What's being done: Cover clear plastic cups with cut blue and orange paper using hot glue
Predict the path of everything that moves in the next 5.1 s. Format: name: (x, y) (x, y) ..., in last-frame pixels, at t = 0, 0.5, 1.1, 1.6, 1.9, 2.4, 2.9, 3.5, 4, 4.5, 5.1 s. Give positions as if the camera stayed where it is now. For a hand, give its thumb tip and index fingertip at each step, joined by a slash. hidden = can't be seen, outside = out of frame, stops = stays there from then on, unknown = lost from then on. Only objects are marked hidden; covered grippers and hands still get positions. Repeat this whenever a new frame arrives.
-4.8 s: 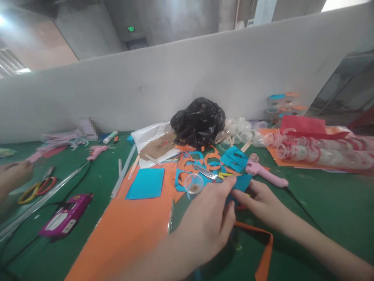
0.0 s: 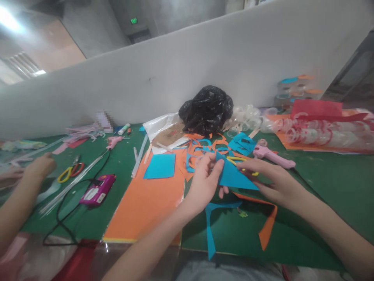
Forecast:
blue paper piece: (233, 176) (234, 175) (235, 174) (236, 178) (236, 178) (239, 182) (240, 178) (241, 177) stops
left hand: (227, 159)/(220, 166) (235, 168)/(232, 168) (236, 170)/(234, 171) (239, 170)/(236, 174) (242, 172)/(234, 174) (244, 175)/(236, 180) (243, 182)/(236, 179) (240, 179)/(240, 178) (239, 180)/(238, 175) (240, 181)/(240, 176) (242, 181)/(241, 177)
right hand: (246, 176)/(233, 170) (243, 180)/(237, 181) (241, 172)/(245, 181) (237, 171)/(239, 171) (238, 172)/(236, 171) (235, 171)/(236, 176) (237, 169)/(239, 175) (239, 168)/(241, 175) stops

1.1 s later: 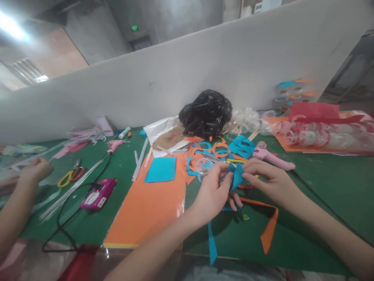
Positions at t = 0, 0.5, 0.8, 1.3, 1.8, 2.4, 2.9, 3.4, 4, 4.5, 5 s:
blue paper piece: (236, 176) (236, 181) (237, 180) (240, 185) (241, 181) (242, 180) (241, 180) (242, 180) (244, 180) (246, 182) (245, 178)
left hand: (237, 172)/(234, 174) (239, 172)/(237, 176) (242, 174)/(234, 177) (245, 178)/(237, 182) (244, 184)/(237, 182) (240, 181)/(240, 181) (240, 182)/(239, 177) (241, 183)/(241, 179) (243, 184)/(242, 180) (246, 187)/(240, 194) (242, 183)/(235, 192)
right hand: (242, 175)/(245, 184) (237, 174)/(239, 173) (238, 174)/(236, 174) (236, 174)/(237, 178) (237, 172)/(239, 178) (239, 170)/(241, 177) (238, 170)/(241, 177) (239, 171)/(242, 177) (240, 170)/(243, 175) (242, 168)/(244, 175) (242, 164)/(242, 172)

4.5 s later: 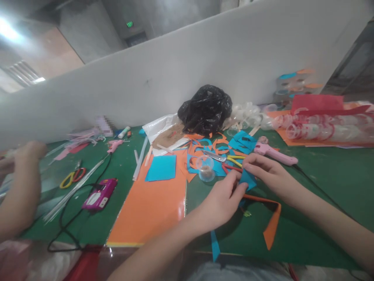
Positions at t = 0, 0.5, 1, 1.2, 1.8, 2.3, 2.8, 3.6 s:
blue paper piece: (247, 179) (247, 174) (243, 169) (243, 170) (243, 171) (239, 167) (241, 173) (227, 169)
scissors with red and yellow handles: (231, 162) (231, 162) (231, 162) (231, 162) (231, 162) (231, 162) (231, 162) (238, 166)
left hand: (247, 183)/(242, 190) (243, 179)/(237, 189) (238, 176)/(235, 179) (239, 177)/(237, 180) (240, 177)/(239, 176) (240, 176)/(236, 179) (241, 181)/(241, 179) (222, 176)/(225, 171)
right hand: (243, 165)/(245, 171) (243, 160)/(244, 168) (235, 183)/(239, 191) (237, 184)/(244, 194) (244, 180)/(258, 189) (244, 167)/(257, 179) (247, 163)/(251, 172) (245, 165)/(237, 165)

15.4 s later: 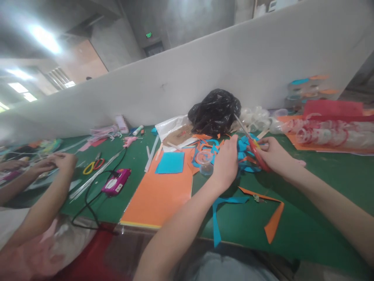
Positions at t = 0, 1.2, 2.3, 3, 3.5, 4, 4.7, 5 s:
blue paper piece: (240, 148) (238, 146) (240, 140) (239, 140) (229, 145) (205, 141) (174, 143) (178, 143)
scissors with red and yellow handles: (254, 145) (247, 166) stops
pink hot glue gun: (300, 163) (300, 163) (300, 163) (300, 163) (281, 155) (273, 152) (275, 141) (276, 133)
left hand: (229, 151)/(237, 138) (232, 144)/(231, 138) (238, 145)/(231, 135) (242, 143)/(236, 139) (234, 144)/(233, 144) (206, 143)/(203, 132) (175, 143)/(172, 139) (178, 144)/(176, 139)
right hand: (245, 149)/(257, 145) (237, 156)/(240, 141) (241, 153)/(239, 145) (246, 148)/(242, 137) (265, 143)/(258, 136) (276, 156)/(285, 155) unknown

